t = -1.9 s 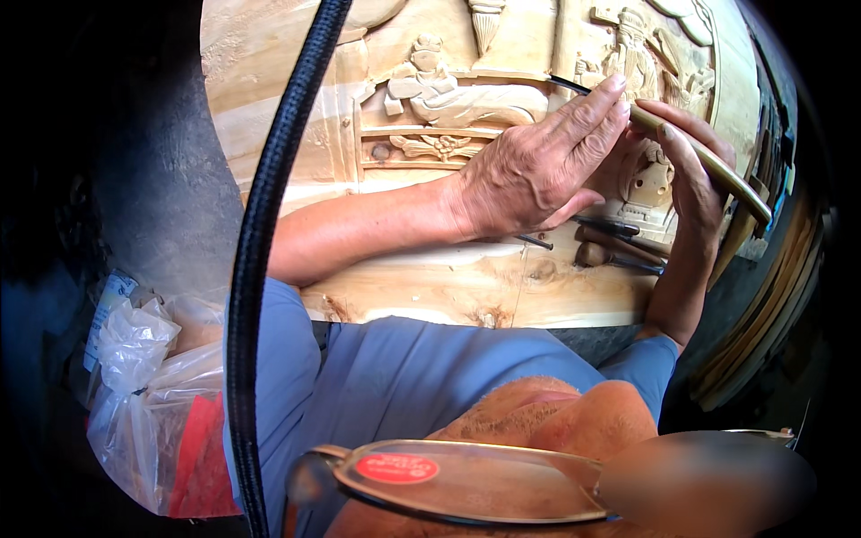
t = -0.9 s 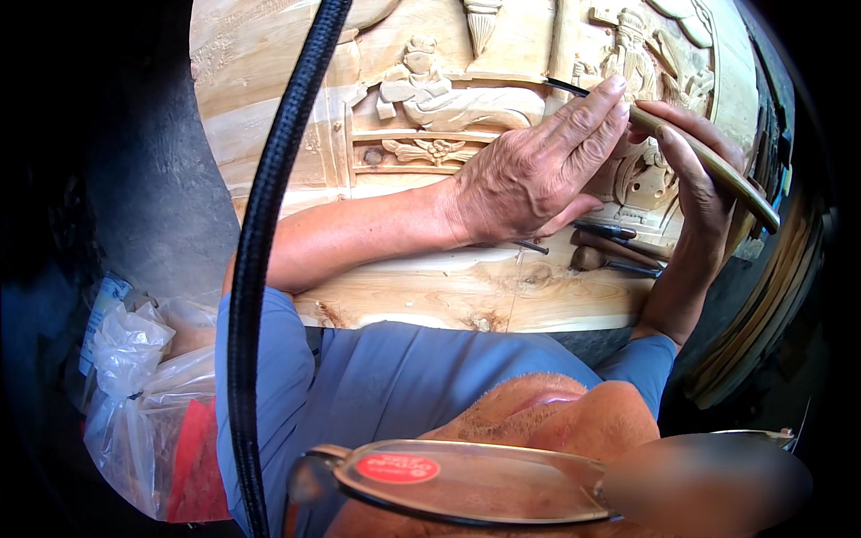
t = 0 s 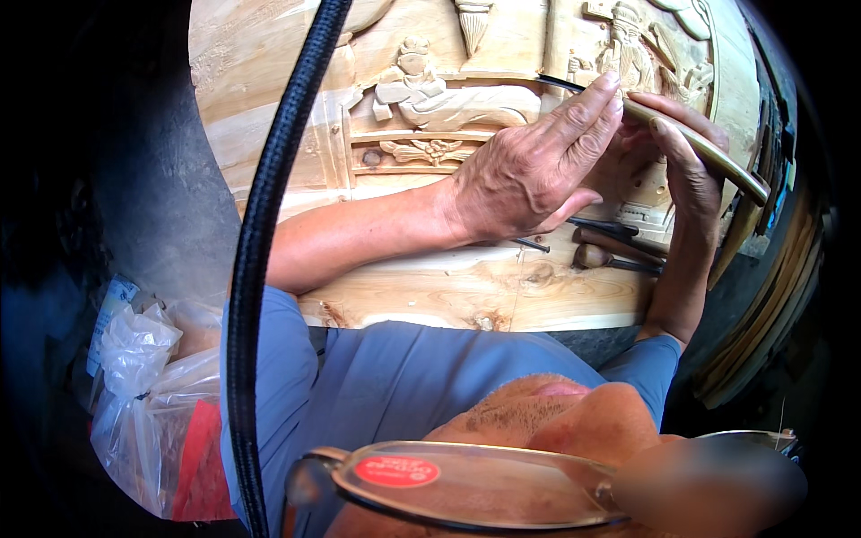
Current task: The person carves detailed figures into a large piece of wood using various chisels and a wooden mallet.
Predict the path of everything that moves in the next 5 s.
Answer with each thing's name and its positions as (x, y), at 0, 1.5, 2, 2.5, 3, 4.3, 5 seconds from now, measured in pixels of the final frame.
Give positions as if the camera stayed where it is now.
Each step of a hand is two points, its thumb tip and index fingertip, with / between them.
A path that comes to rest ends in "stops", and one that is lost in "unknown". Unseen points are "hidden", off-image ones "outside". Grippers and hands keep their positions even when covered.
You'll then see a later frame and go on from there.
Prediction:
long wooden-handled carving chisel: (665, 126) (661, 90) (287, 113) (302, 115) (307, 119) (304, 115) (309, 109)
left hand: (584, 201)/(619, 106) (481, 254)/(467, 94) (235, 166)/(299, 43) (291, 183)/(294, 84) (305, 196)/(298, 84) (311, 175)/(313, 84) (304, 173)/(315, 80)
right hand: (655, 116)/(631, 92) (589, 85)/(592, 53) (266, 124)/(249, 95) (250, 153)/(276, 117) (243, 179)/(282, 121) (248, 165)/(276, 112) (252, 152)/(276, 107)

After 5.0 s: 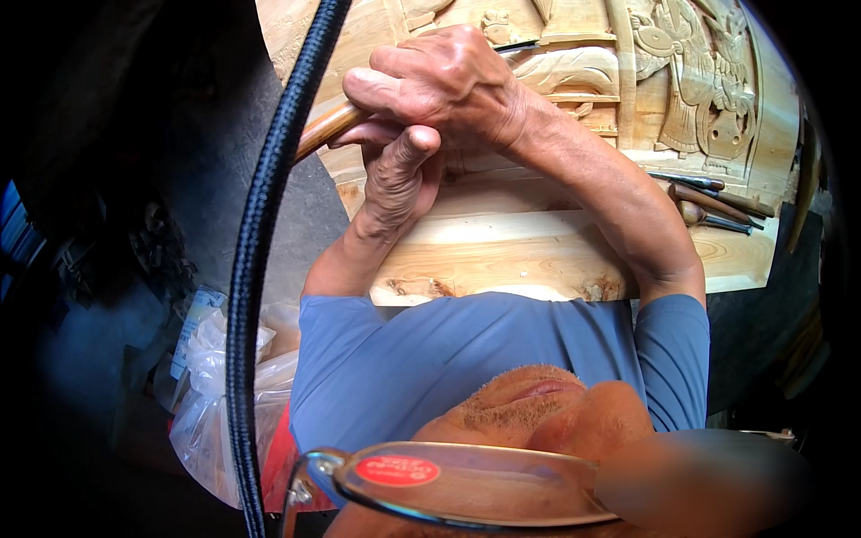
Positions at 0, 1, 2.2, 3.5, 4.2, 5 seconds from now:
right hand: (354, 134)/(371, 90) (356, 150)/(381, 96) (365, 153)/(394, 97) (374, 112)/(401, 90) (377, 165)/(410, 100) (369, 168)/(411, 102)

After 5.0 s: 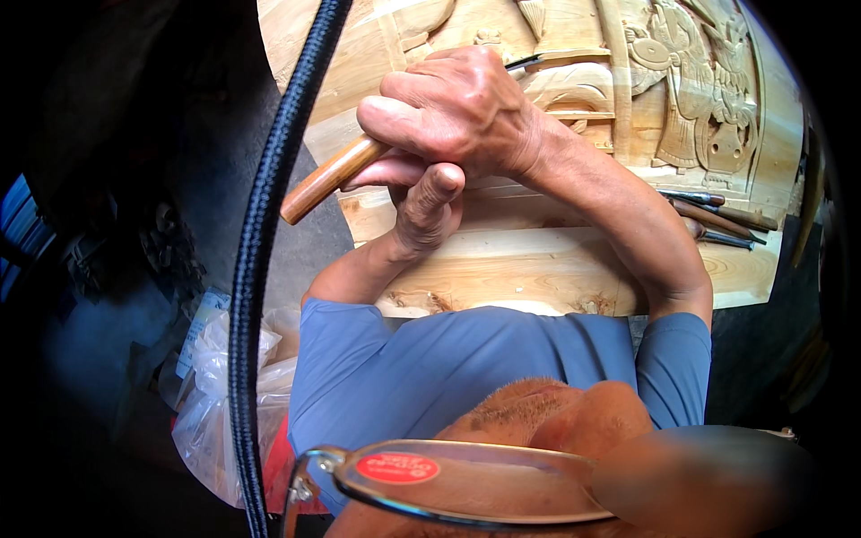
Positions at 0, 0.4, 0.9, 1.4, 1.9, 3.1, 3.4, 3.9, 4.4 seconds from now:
long wooden-handled carving chisel: (408, 122) (409, 123) (407, 114) (411, 110) (415, 105) (420, 109) (417, 109) (420, 106) (423, 99)
left hand: (418, 189)/(406, 88) (418, 206)/(394, 96) (473, 169)/(434, 90) (488, 170)/(448, 91) (479, 161)/(448, 87) (449, 166)/(407, 74) (436, 172)/(408, 72) (452, 177)/(410, 68) (475, 159)/(427, 62)
right hand: (365, 185)/(405, 121) (370, 188)/(415, 123) (361, 174)/(408, 111) (361, 164)/(419, 107) (363, 158)/(418, 103) (375, 166)/(413, 109) (369, 169)/(410, 109) (374, 165)/(416, 102) (371, 156)/(429, 98)

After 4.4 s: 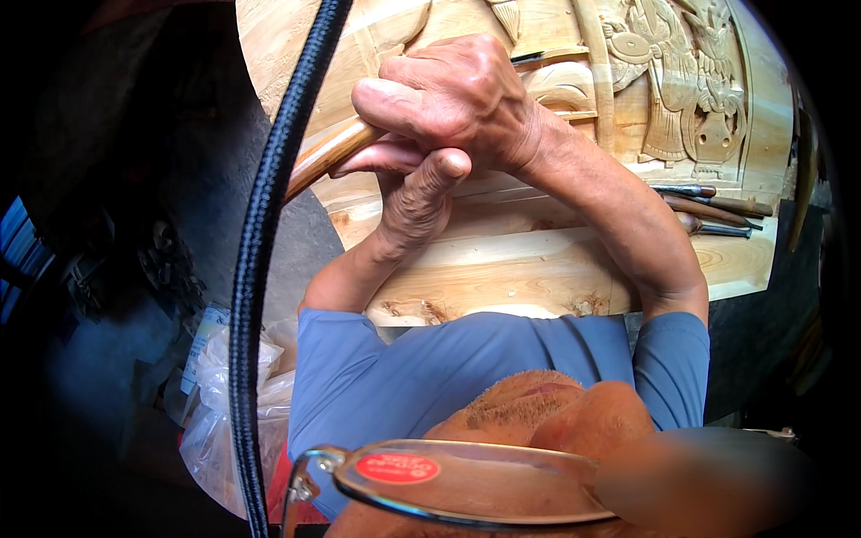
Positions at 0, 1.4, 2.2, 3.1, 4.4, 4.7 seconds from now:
long wooden-handled carving chisel: (401, 112) (419, 104) (423, 107) (435, 93) (442, 91) (452, 86)
left hand: (453, 170)/(405, 73) (475, 158)/(423, 75) (484, 157)/(430, 77) (478, 146)/(437, 65) (509, 146)/(448, 61) (528, 137)/(498, 82)
right hand: (353, 171)/(406, 110) (367, 162)/(414, 99) (377, 168)/(433, 102) (377, 150)/(430, 88) (389, 151)/(448, 85) (396, 145)/(457, 78)

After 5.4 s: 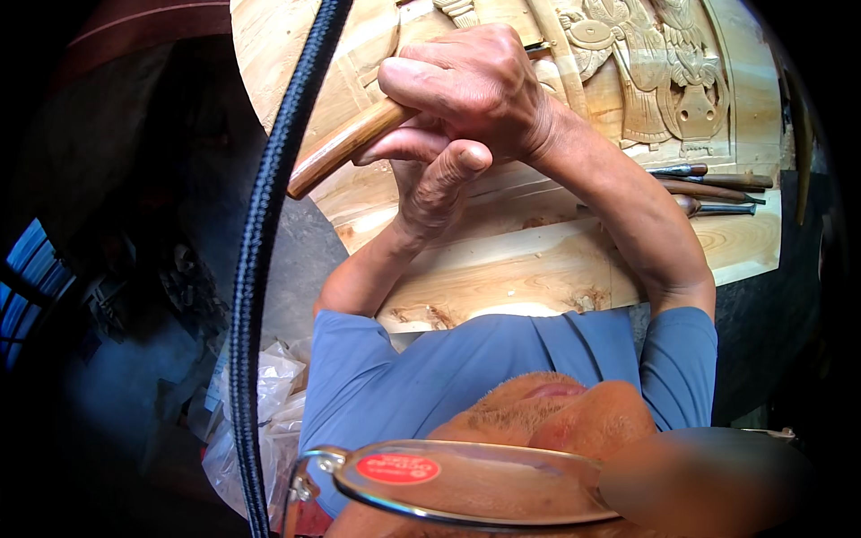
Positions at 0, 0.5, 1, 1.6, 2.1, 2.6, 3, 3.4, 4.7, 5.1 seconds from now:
long wooden-handled carving chisel: (414, 101) (408, 120) (698, 203) (598, 218) (559, 251) (569, 243) (562, 196) (552, 178) (532, 182) (556, 174)
left hand: (486, 161)/(472, 113) (445, 191)/(435, 96) (556, 251)/(555, 214) (542, 230)/(543, 189) (516, 201)/(536, 179) (530, 192)/(542, 155) (530, 169)/(521, 114) (520, 162)/(507, 102) (505, 172)/(486, 99) (521, 194)/(507, 134)
right hand: (376, 166)/(414, 93) (386, 137)/(424, 122) (643, 193)/(660, 223) (627, 264)/(582, 179) (548, 257)/(537, 217) (550, 248)/(553, 200) (536, 187)/(534, 151) (529, 165)/(520, 130) (505, 156)/(493, 132) (535, 183)/(546, 143)

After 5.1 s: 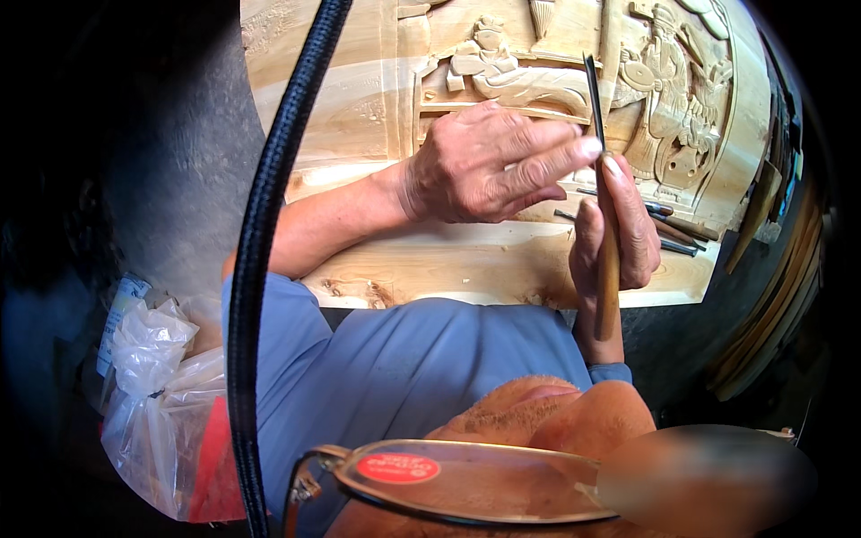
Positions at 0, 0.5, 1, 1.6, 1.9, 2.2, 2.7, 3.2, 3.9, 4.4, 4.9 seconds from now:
long wooden-handled carving chisel: (607, 192) (570, 253) (557, 262) (644, 200) (664, 152) (666, 129) (666, 122) (676, 114) (673, 85) (668, 137) (657, 232)
left hand: (561, 190)/(589, 146) (544, 197)/(574, 196) (513, 238)/(557, 227) (615, 214)/(675, 216) (623, 165)/(693, 150) (621, 167)/(700, 117) (622, 168)/(695, 104) (625, 166)/(695, 94) (634, 174)/(689, 78) (630, 187)/(702, 153) (554, 199)/(588, 188)
right hand: (581, 189)/(608, 163) (548, 246)/(558, 230) (553, 290)/(544, 233) (659, 209)/(644, 170) (676, 162)/(663, 129) (671, 135)/(664, 113) (673, 122)/(665, 104) (679, 111)/(669, 98) (684, 87)/(658, 67) (696, 160)/(674, 132) (672, 229)/(641, 205)

